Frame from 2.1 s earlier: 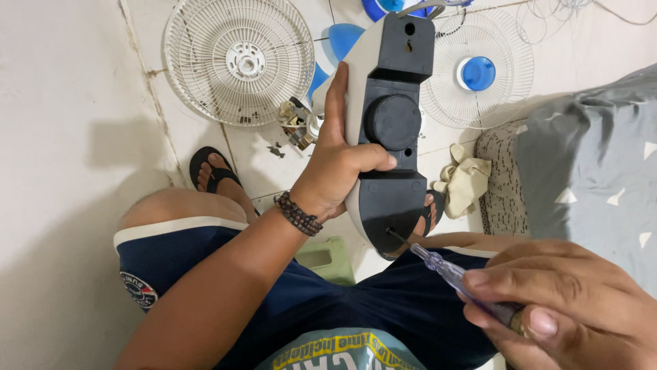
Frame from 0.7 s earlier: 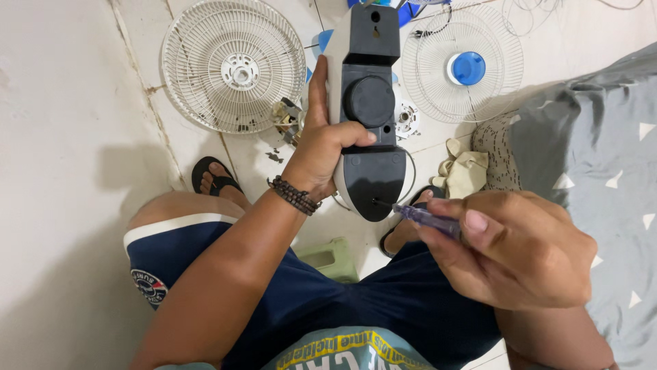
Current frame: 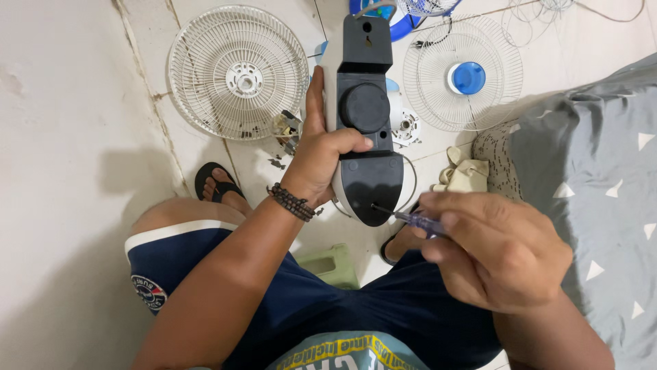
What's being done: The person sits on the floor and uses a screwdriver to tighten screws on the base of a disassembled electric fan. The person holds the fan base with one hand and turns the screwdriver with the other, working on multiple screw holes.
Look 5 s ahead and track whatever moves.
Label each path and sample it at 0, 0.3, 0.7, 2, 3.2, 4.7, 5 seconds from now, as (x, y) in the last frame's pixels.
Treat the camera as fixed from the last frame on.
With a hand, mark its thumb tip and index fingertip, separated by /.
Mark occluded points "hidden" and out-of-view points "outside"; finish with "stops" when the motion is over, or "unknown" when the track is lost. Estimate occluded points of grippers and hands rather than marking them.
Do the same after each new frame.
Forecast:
black and white fan base: (364, 117) (370, 123) (371, 124) (376, 132) (373, 130) (373, 132) (369, 125)
clear purple screwdriver: (419, 222) (404, 223) (415, 231) (419, 244) (404, 234) (408, 234) (393, 222)
left hand: (363, 143)/(326, 65) (366, 148)/(333, 76) (368, 148)/(329, 69) (371, 157)/(340, 79) (369, 155)/(337, 76) (371, 157)/(336, 78) (371, 149)/(334, 61)
right hand: (415, 231)/(453, 214) (426, 238)/(431, 223) (423, 223)/(441, 224) (426, 275)/(439, 233) (448, 273)/(438, 241) (434, 243)/(437, 236) (392, 245)/(420, 249)

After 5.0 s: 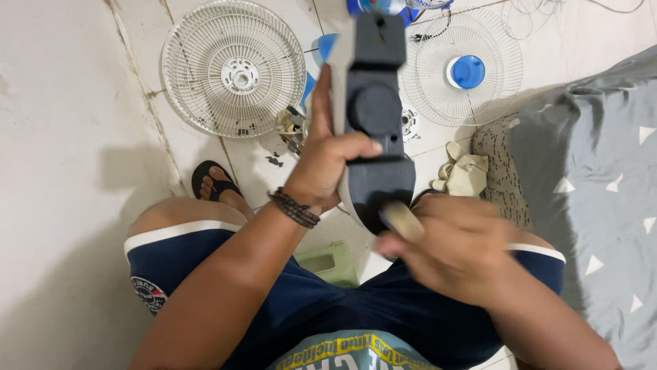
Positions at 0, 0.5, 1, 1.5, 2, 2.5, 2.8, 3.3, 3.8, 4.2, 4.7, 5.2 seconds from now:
black and white fan base: (373, 119) (375, 122) (311, 108) (313, 113) (303, 117) (298, 122) (319, 132) (371, 148) (375, 148) (373, 147) (374, 148) (379, 146)
clear purple screwdriver: (398, 219) hidden hidden hidden hidden hidden hidden (489, 195) (448, 221) (447, 228) (446, 257) (430, 252)
left hand: (374, 145)/(336, 53) (378, 144)/(326, 60) (298, 108)/(284, 38) (309, 133)/(271, 64) (325, 131)/(324, 112) (314, 144)/(312, 104) (321, 158)/(289, 84) (364, 175)/(340, 91) (370, 177)/(338, 95) stops
right hand: (398, 243)/(426, 247) (477, 142)/(477, 161) (349, 211)/(340, 210) (322, 242)/(311, 241) (298, 245)/(284, 241) (317, 241)/(300, 233) (381, 218)/(361, 204) (456, 225)/(544, 140) (423, 234)/(477, 188) (427, 233)/(477, 198) (473, 265)/(464, 263) (503, 297)/(468, 317)

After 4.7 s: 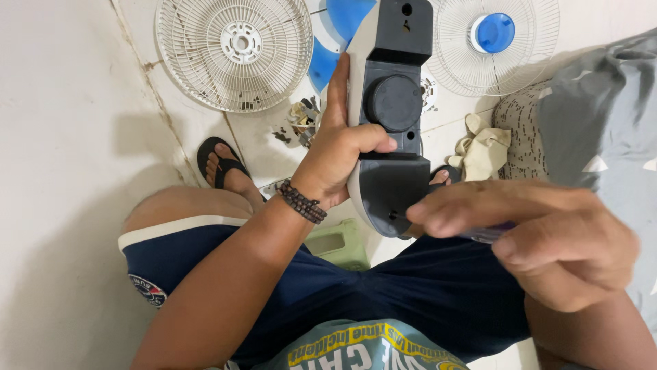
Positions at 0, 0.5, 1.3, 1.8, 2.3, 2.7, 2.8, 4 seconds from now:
black and white fan base: (391, 111) (397, 109) (375, 86) (371, 80) (390, 89) (399, 93) (397, 95) (375, 105)
clear purple screwdriver: (480, 232) (463, 227) (431, 217) (458, 220) (436, 241) (453, 258) (446, 252) (426, 265)
left hand: (386, 142)/(352, 51) (390, 140)/(352, 53) (373, 121)/(320, 39) (361, 120)/(318, 58) (385, 145)/(347, 28) (390, 149)/(358, 35) (388, 149)/(354, 38) (373, 156)/(321, 36)
right hand: (515, 243)/(503, 239) (565, 282)/(515, 304) (568, 292)/(503, 265) (509, 277)/(518, 232) (470, 313)/(500, 281) (483, 305)/(483, 270) (503, 287)/(485, 252) (475, 306)/(488, 320)

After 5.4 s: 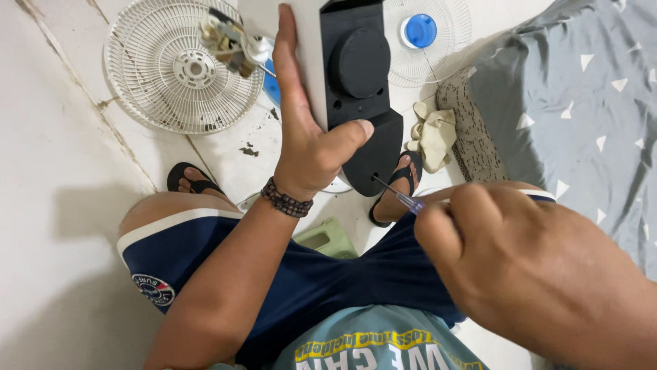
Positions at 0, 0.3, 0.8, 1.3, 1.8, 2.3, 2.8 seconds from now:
black and white fan base: (352, 72) (350, 72) (350, 75) (348, 73) (332, 66) (364, 89) (374, 113)
clear purple screwdriver: (413, 205) (414, 201) (418, 204) (414, 189) (504, 86) (397, 50) (419, 52)
left hand: (358, 126)/(288, 17) (358, 125)/(290, 22) (358, 126)/(287, 14) (358, 123)/(280, 19) (335, 119)/(281, 17) (355, 120)/(327, 34) (366, 135)/(343, 53)
right hand: (456, 232)/(466, 229) (462, 217)/(453, 199) (452, 227)/(444, 206) (436, 206)/(444, 200) (447, 105)/(469, 102) (393, 58)/(358, 60) (396, 73)/(380, 66)

